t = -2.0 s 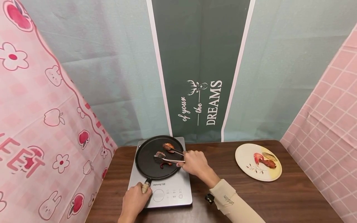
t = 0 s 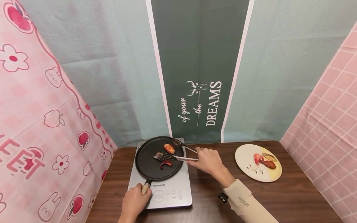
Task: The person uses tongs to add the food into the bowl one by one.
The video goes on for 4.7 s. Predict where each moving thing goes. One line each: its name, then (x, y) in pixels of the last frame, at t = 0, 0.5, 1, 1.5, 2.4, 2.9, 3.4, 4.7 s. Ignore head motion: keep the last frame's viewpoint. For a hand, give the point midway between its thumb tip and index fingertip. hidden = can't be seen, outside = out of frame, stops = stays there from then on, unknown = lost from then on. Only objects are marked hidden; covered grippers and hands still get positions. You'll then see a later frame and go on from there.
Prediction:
metal tongs: (185, 153) (193, 153) (201, 151) (207, 151) (218, 150) (225, 149) (234, 148) (258, 152)
right hand: (197, 160) (204, 160) (212, 158) (218, 157) (230, 158) (236, 156) (244, 153) (268, 159)

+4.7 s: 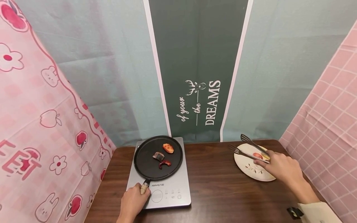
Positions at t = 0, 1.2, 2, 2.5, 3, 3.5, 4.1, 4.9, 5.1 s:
metal tongs: (257, 152) (281, 163) (285, 169) (284, 170) stops
right hand: (267, 159) (298, 174) (305, 183) (300, 181) (300, 181) (300, 182) (299, 179) (303, 186) (304, 187)

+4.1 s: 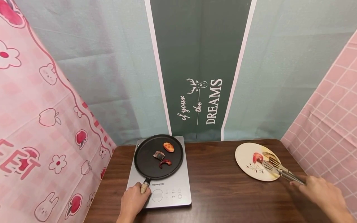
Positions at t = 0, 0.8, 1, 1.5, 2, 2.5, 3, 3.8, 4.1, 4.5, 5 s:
metal tongs: (284, 172) (285, 172) (284, 172) (285, 172) (284, 172) (281, 173) (281, 173) (280, 167) (279, 165) (278, 163) (274, 160)
red-brown chicken drumstick: (269, 163) (269, 163) (269, 163) (269, 163) (269, 163) (268, 164) (268, 164) (265, 158) (263, 155) (261, 152) (258, 150)
right hand: (301, 179) (305, 186) (306, 187) (302, 182) (302, 183) (298, 184) (298, 182) (296, 175) (295, 173) (294, 170) (287, 167)

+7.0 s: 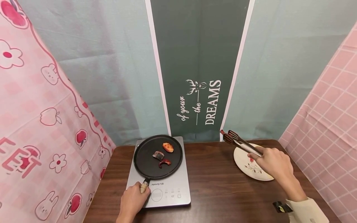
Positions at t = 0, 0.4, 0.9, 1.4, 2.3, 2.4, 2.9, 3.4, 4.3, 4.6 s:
metal tongs: (245, 145) (241, 143) (235, 142) (228, 140) (218, 139) (216, 139) (210, 140) (203, 141) (193, 144) (189, 144)
red-brown chicken drumstick: (229, 136) (226, 135) (220, 133) (213, 132) (204, 132) (202, 132) (195, 134) (189, 135) (179, 137) (175, 139)
right hand: (255, 152) (251, 150) (244, 149) (240, 149) (230, 150) (229, 150) (222, 150) (215, 149) (205, 151) (201, 152)

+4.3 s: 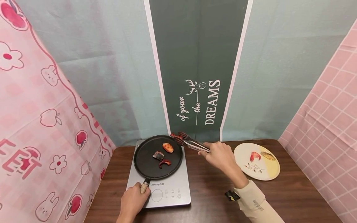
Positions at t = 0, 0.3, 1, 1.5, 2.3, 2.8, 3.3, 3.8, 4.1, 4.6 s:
metal tongs: (193, 144) (189, 144) (183, 148) (177, 153) (171, 157) (169, 162) (168, 164) stops
red-brown chicken drumstick: (179, 138) (175, 139) (169, 143) (162, 148) (154, 154) (152, 158) (153, 161) (154, 164) stops
right hand: (205, 151) (201, 152) (195, 155) (189, 159) (181, 164) (178, 167) (178, 169) (178, 171) stops

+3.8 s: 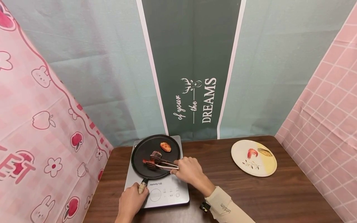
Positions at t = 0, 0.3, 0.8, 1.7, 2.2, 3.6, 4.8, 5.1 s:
metal tongs: (166, 165) (166, 165) (166, 166) (168, 163) (175, 158) (207, 151) (231, 151) (237, 152)
right hand: (176, 170) (176, 171) (176, 172) (179, 170) (186, 163) (217, 156) (241, 158) (248, 160)

